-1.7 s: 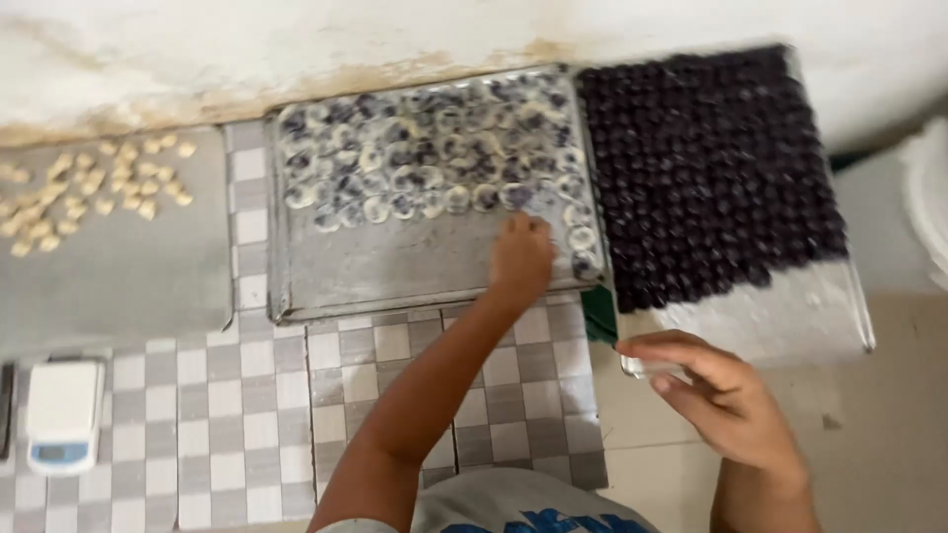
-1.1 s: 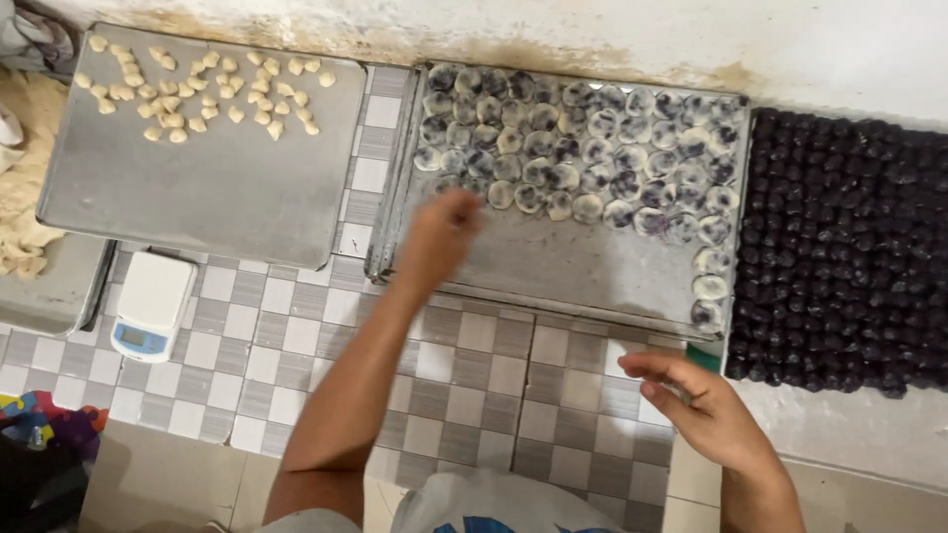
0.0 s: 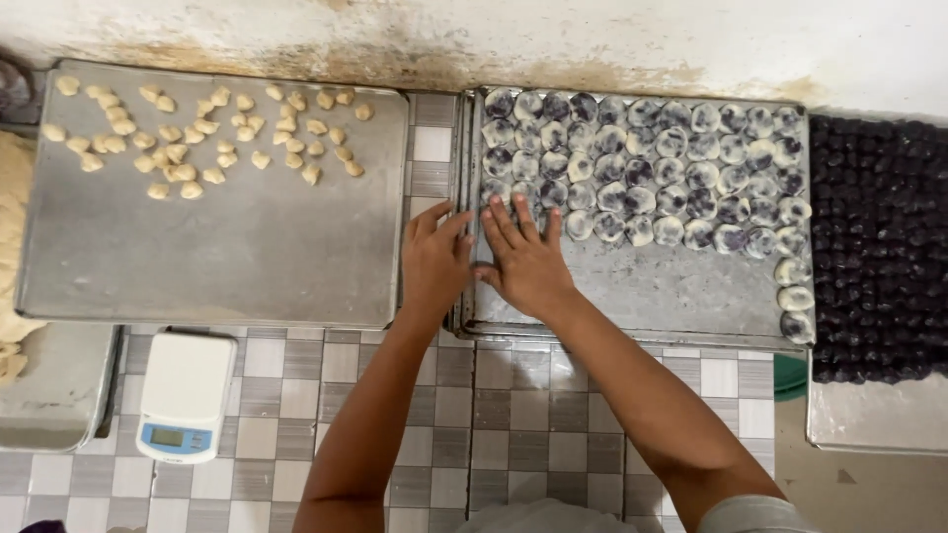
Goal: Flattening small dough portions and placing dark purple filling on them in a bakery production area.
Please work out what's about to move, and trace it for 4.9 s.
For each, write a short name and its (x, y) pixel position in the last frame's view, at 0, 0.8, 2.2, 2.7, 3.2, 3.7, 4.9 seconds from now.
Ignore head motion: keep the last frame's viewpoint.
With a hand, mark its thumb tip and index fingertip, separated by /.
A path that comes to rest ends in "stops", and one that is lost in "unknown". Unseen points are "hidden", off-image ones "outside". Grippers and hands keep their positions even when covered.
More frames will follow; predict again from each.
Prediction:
left hand: (468, 236)/(468, 214) (554, 222)/(535, 168) (571, 341)/(556, 279) (494, 439)/(483, 402) (168, 343)/(121, 312) (120, 179)/(71, 113) (63, 98)/(68, 89)
right hand: (473, 271)/(485, 215) (575, 194)/(609, 148) (769, 265)/(819, 225) (636, 503)/(649, 451) (526, 529)/(516, 487) (402, 453)/(424, 434) (394, 431)/(394, 392)

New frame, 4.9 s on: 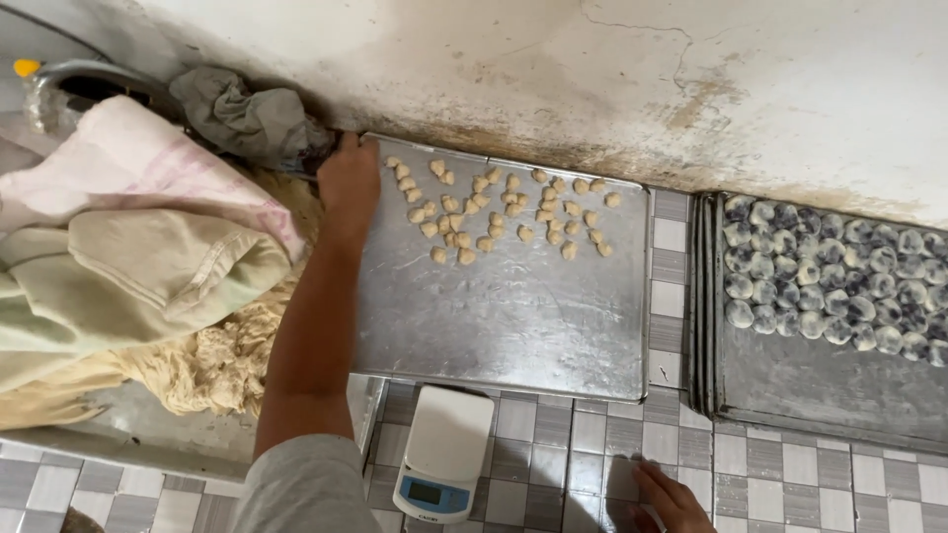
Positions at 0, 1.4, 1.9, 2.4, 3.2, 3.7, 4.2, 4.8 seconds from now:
small pale dough piece: hidden hidden hidden (829, 513) (829, 513) (829, 513) (857, 504) (863, 509)
handful of pale dough pieces: hidden (409, 190) (732, 530) (761, 468) stops
left hand: (362, 163)/(368, 156) (434, 214)/(418, 214) outside outside outside/(819, 528) (841, 530)/(857, 517) (866, 517)/(865, 505) (875, 524)/(874, 516)
right hand: (632, 509)/(636, 469) outside/(661, 512) outside outside outside (929, 477)/outside (890, 532)/(875, 501) (898, 515)/(898, 506)

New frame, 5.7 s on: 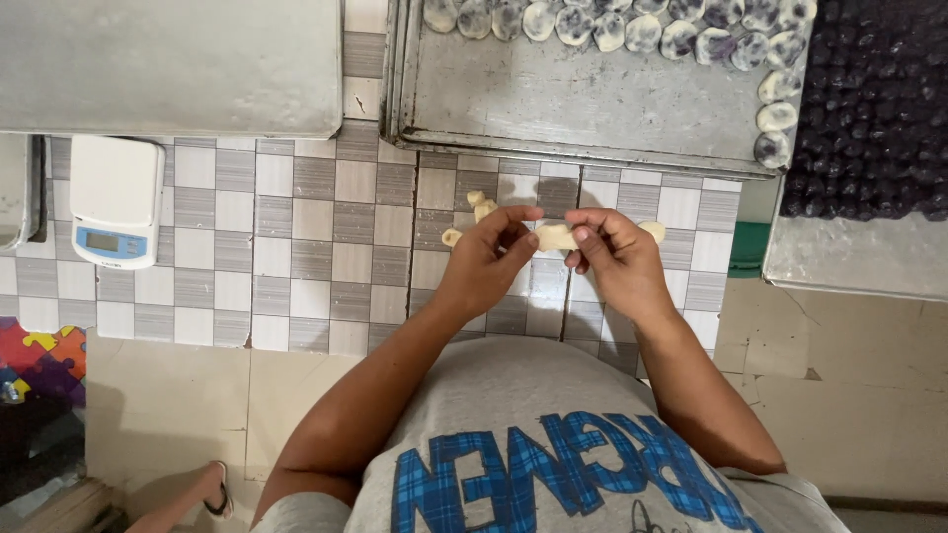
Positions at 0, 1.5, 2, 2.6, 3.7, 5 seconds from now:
small pale dough piece: (555, 237) (552, 235) (556, 251) (512, 222) (219, 217) (160, 224)
left hand: (533, 237)/(535, 218) (521, 242)/(518, 229) (539, 257)/(531, 232) (331, 265)/(338, 250) (130, 290)/(128, 243) (39, 290)/(88, 277)
right hand: (580, 232)/(568, 217) (590, 244)/(580, 226) (545, 261)/(542, 249) (515, 248)/(503, 231) (193, 224)/(194, 209) (139, 237)/(124, 214)

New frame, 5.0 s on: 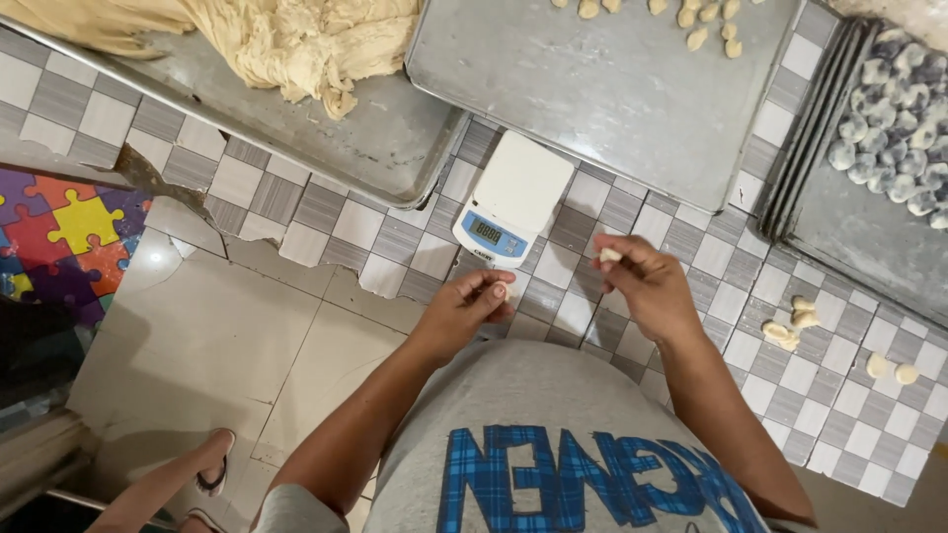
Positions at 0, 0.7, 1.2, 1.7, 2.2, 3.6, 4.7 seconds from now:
small pale dough piece: (609, 256) (624, 219) (535, 193) (535, 193) (571, 197) (622, 203) (713, 277)
small pale dough piece: (502, 290) hidden hidden (460, 260) (525, 188) hidden (529, 189)
left hand: (501, 284)/(510, 278) (498, 305)/(493, 283) (493, 293)/(486, 287) (465, 259)/(466, 246) (523, 192)/(532, 182) (512, 202)/(519, 192) (532, 185)/(538, 162)
right hand: (605, 266)/(597, 241) (614, 223)/(619, 198) (588, 209)/(586, 182) (572, 201)/(571, 173) (565, 204)/(566, 181) (613, 205)/(617, 183) (706, 287)/(715, 250)

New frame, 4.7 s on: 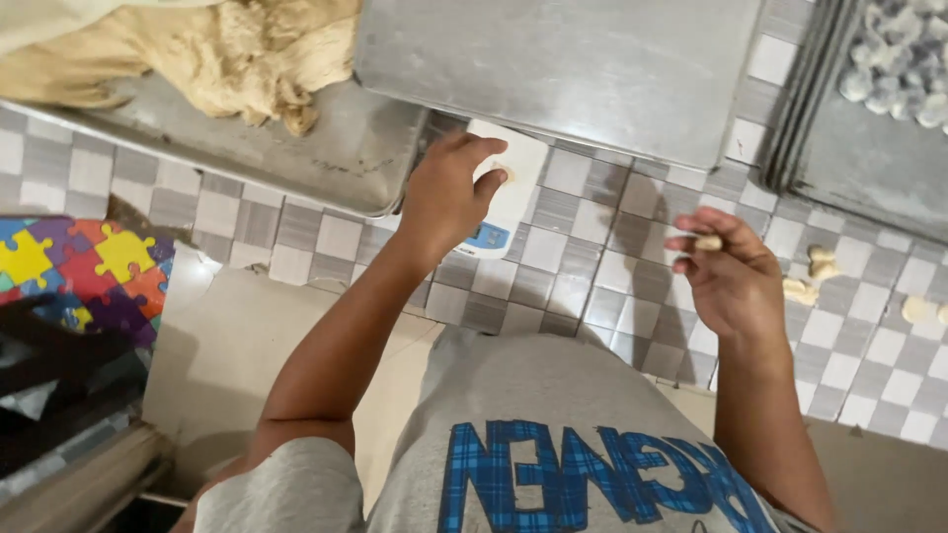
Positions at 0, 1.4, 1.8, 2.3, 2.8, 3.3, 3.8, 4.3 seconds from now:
small pale dough piece: (708, 241) (899, 305) stops
small pale dough piece: (501, 175) (835, 338) (908, 346) (912, 345) stops
small pale dough piece: hidden hidden hidden hidden (802, 254) (944, 322) outside (945, 341)
left hand: (499, 172)/(503, 146) (888, 349)/(874, 331) outside (857, 305)/(880, 282) (794, 247)/(805, 239) outside (947, 307)/(934, 303) (930, 305)/(917, 295)
right hand: (698, 255)/(701, 215) outside outside outside (831, 270)/(842, 264) outside outside outside

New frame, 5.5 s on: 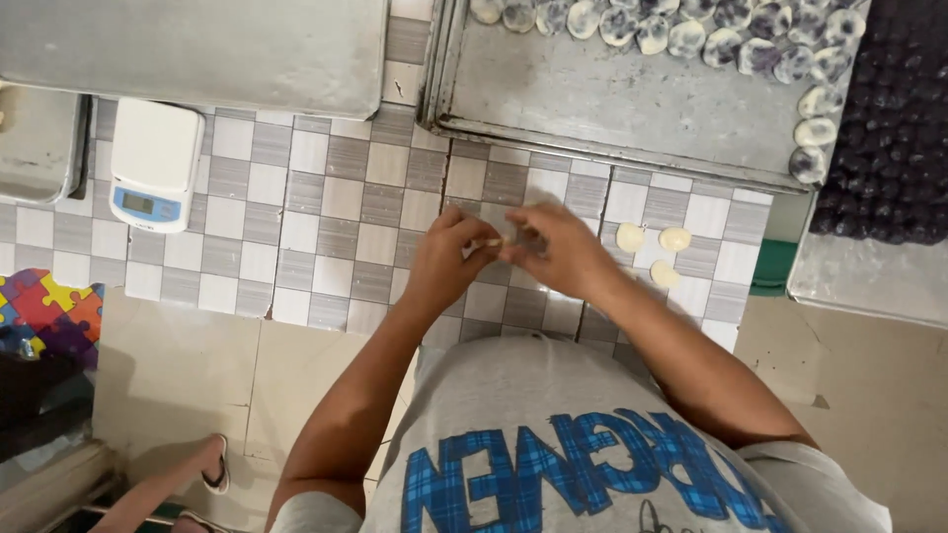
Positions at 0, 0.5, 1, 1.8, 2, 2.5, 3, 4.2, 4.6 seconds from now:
small pale dough piece: (490, 243) (478, 266) (463, 250) (497, 197) (514, 201) (414, 214) hidden hidden hidden
left hand: (500, 248)/(496, 236) (469, 253)/(474, 260) (442, 229)/(458, 243) (491, 228)/(477, 177) (498, 214)/(496, 197) (405, 219)/(409, 220) (491, 270)/(500, 254) (359, 213)/(359, 179) (193, 42)/outside
right hand: (498, 255)/(505, 219) (551, 292)/(547, 277) (518, 237)/(540, 180) (498, 205)/(493, 191) (512, 206)/(502, 183) (431, 170)/(446, 121) (467, 205)/(495, 140) (386, 182)/(405, 112) (445, 155)/(480, 91)

